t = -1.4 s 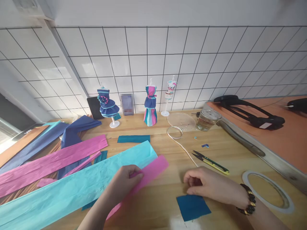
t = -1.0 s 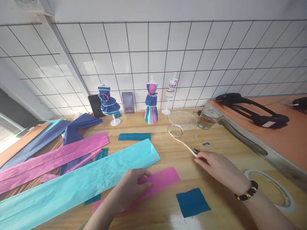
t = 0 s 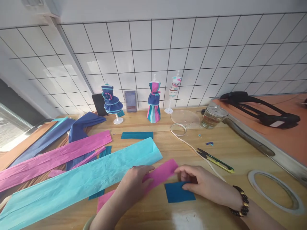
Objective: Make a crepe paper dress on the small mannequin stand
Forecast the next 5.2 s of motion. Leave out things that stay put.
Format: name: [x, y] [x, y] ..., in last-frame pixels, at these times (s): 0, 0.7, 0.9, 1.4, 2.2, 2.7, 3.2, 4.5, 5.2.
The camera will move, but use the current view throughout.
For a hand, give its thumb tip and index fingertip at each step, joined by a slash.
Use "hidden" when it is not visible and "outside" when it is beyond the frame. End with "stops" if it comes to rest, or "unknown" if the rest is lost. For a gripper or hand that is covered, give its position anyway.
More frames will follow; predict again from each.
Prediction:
wide pink crepe paper strip: [146, 182] [144, 184] [139, 185] stops
small dark teal paper rectangle: [180, 192] [178, 187] [177, 187] [179, 185] [179, 185] [178, 184] [182, 208] stops
narrow pink crepe paper strip: [82, 163] [82, 163] [82, 163] [82, 163] [75, 165] [111, 155] [153, 177] [156, 172] [149, 165]
left hand: [149, 179]/[156, 170] [147, 168]/[151, 165] [157, 178]/[162, 177] [159, 178]/[161, 175] [94, 155]/[95, 156] [121, 150]/[122, 150] [158, 179]/[163, 172] [159, 172]/[156, 176] [154, 165]/[156, 157]
right hand: [185, 186]/[176, 177] [181, 178]/[172, 168] [181, 177]/[172, 167] [182, 175]/[173, 166] [181, 177]/[174, 169] [179, 176]/[174, 174] [174, 178]/[172, 180] [191, 155]/[187, 158] [190, 159]/[184, 154]

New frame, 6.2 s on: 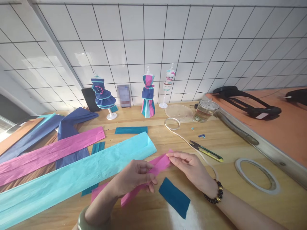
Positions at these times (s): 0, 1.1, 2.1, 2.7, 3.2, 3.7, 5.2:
wide pink crepe paper strip: [131, 179] [131, 179] [131, 179] [133, 176] [132, 173] stops
small dark teal paper rectangle: [175, 197] [173, 202] [173, 186] [169, 182] [173, 178] [169, 178] [173, 181]
narrow pink crepe paper strip: [149, 172] [147, 173] [114, 157] [112, 159] stops
left hand: [158, 175]/[159, 175] [152, 176]/[156, 180] [126, 151]/[127, 146] [162, 176]/[162, 178] [160, 175]/[158, 178] [159, 174]/[159, 181] [161, 178]/[164, 178]
right hand: [171, 157]/[165, 158] [174, 198]/[176, 200] [172, 181]/[166, 178] [169, 176]/[161, 165] [175, 172]/[165, 161] [178, 170]/[168, 158] [183, 178]/[168, 159]

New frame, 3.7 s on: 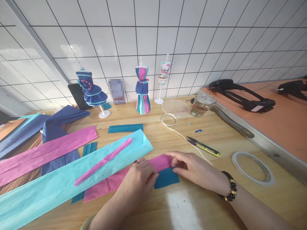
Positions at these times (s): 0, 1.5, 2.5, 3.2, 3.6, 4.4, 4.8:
left hand: [155, 174]/[156, 181] [158, 178]/[161, 178] [159, 182]/[165, 176] [159, 181]/[163, 178] [159, 181]/[164, 177] [159, 181]/[164, 174] [159, 181]/[163, 177]
right hand: [175, 169]/[164, 156] [181, 176]/[164, 158] [177, 163]/[167, 149] [177, 163]/[169, 149] [180, 157]/[172, 146] [178, 163]/[168, 151] [179, 160]/[170, 149]

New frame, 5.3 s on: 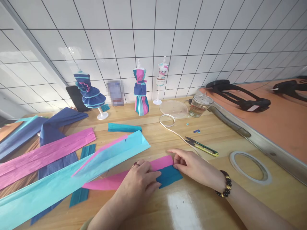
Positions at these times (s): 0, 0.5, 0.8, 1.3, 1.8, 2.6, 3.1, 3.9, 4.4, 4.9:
left hand: [158, 182]/[163, 176] [158, 181]/[163, 178] [159, 182]/[162, 179] [158, 182]/[156, 186] [161, 185]/[161, 187] [163, 188]/[164, 188] [160, 185]/[156, 190] [161, 185]/[164, 179] [158, 186]/[162, 181] [158, 187]/[160, 183]
right hand: [177, 164]/[166, 153] [177, 163]/[167, 152] [175, 157]/[168, 150] [167, 167]/[157, 161] [166, 166]/[157, 162] [166, 161]/[163, 160] [166, 162]/[162, 161] [165, 163]/[161, 161] [167, 159]/[163, 159] [163, 164]/[161, 165]

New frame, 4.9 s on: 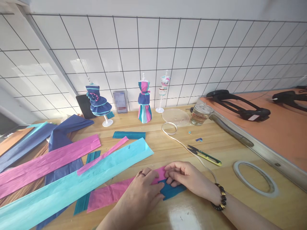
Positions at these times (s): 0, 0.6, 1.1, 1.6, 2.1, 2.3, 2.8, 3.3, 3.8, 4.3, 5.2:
right hand: [167, 172]/[164, 173] [174, 161]/[172, 163] [169, 166]/[167, 167] [175, 164]/[172, 162] [178, 173]/[170, 161] [178, 173]/[170, 161] [170, 170]/[166, 166] [169, 170]/[166, 169] [168, 171]/[165, 171] [168, 170]/[165, 172] [171, 171]/[165, 171]

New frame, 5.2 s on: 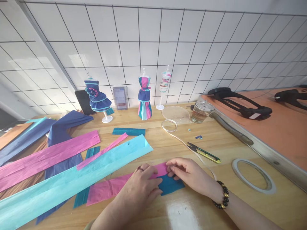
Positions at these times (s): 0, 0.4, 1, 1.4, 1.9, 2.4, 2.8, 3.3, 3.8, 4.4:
right hand: [170, 167]/[164, 167] [170, 167]/[165, 167] [170, 167]/[165, 167] [170, 167]/[165, 167] [171, 167]/[166, 167] [170, 166]/[166, 167] [170, 166]/[166, 167] [171, 164]/[167, 166] [176, 155]/[172, 156] [178, 168]/[171, 160]

